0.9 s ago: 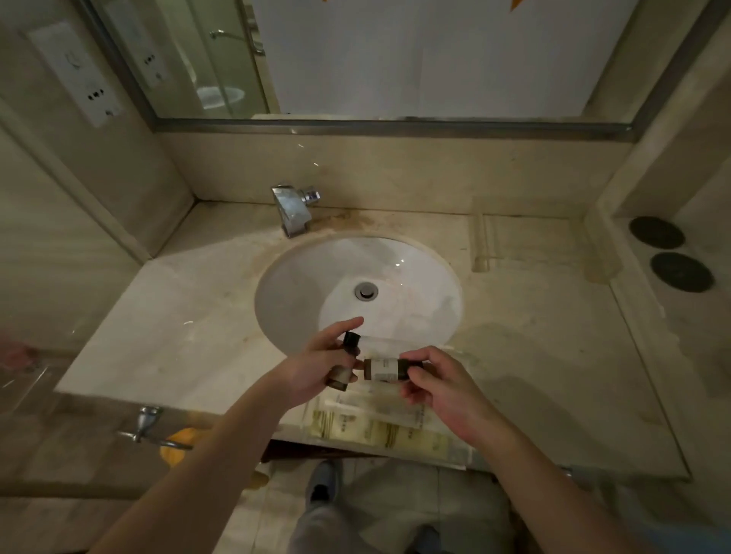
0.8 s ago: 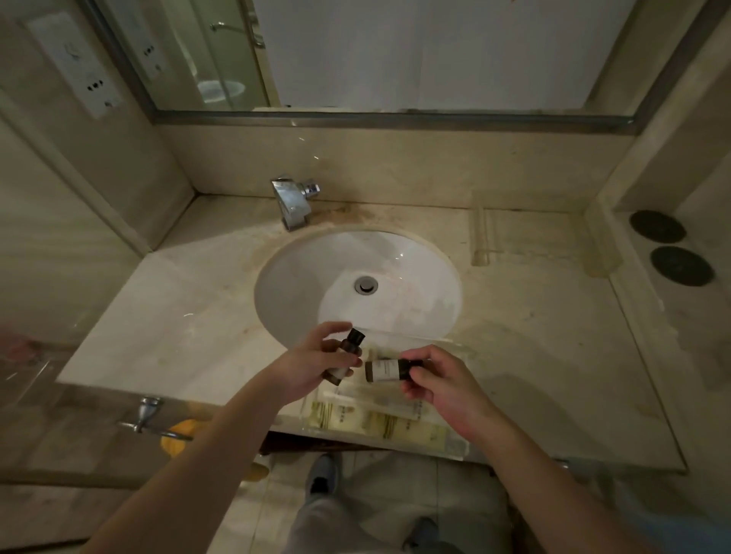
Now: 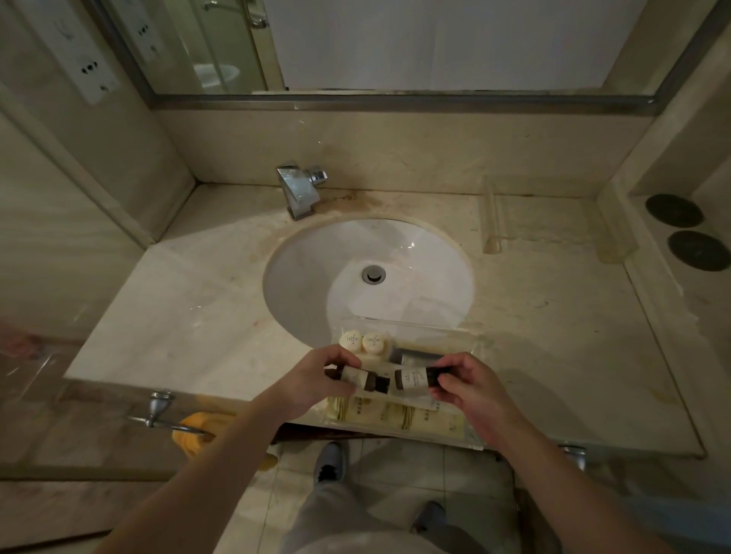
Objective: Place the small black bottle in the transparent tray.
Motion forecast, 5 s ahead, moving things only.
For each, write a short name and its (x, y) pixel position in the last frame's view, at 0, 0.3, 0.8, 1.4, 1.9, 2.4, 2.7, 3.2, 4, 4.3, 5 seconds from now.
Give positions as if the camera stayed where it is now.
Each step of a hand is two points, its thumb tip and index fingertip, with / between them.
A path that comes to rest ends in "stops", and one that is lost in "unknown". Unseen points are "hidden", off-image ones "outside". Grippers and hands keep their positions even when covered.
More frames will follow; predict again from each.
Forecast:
small dark bottle with white label: (359, 378) (357, 400) (350, 413) (346, 407) (347, 415) (392, 372) (482, 338) (516, 313) (518, 276) (515, 278) (519, 232)
small dark bottle with white label: (419, 378) (403, 396) (404, 418) (399, 418) (400, 422) (446, 382) (535, 344) (567, 317) (565, 278) (562, 281) (563, 233)
transparent tray of toiletries: (403, 383) (403, 383) (403, 383) (403, 383) (401, 386) (445, 353) (517, 320) (538, 299) (536, 268) (536, 270) (539, 225)
left hand: (355, 392)/(359, 371) (347, 408)/(351, 387) (340, 417)/(339, 400) (345, 415)/(336, 394) (335, 366)/(329, 370) (375, 327)/(372, 331) (462, 294)/(460, 298) (490, 273)/(498, 280) (497, 241)/(497, 254) (499, 264)/(493, 274) (503, 226)/(501, 232)
right hand: (439, 383)/(436, 371) (421, 403)/(423, 390) (423, 421)/(423, 412) (401, 422)/(399, 413) (474, 383)/(477, 394) (529, 354)/(529, 366) (614, 315)/(601, 325) (616, 285)/(615, 297) (616, 254)/(615, 255) (620, 282)/(620, 290) (607, 234)/(603, 231)

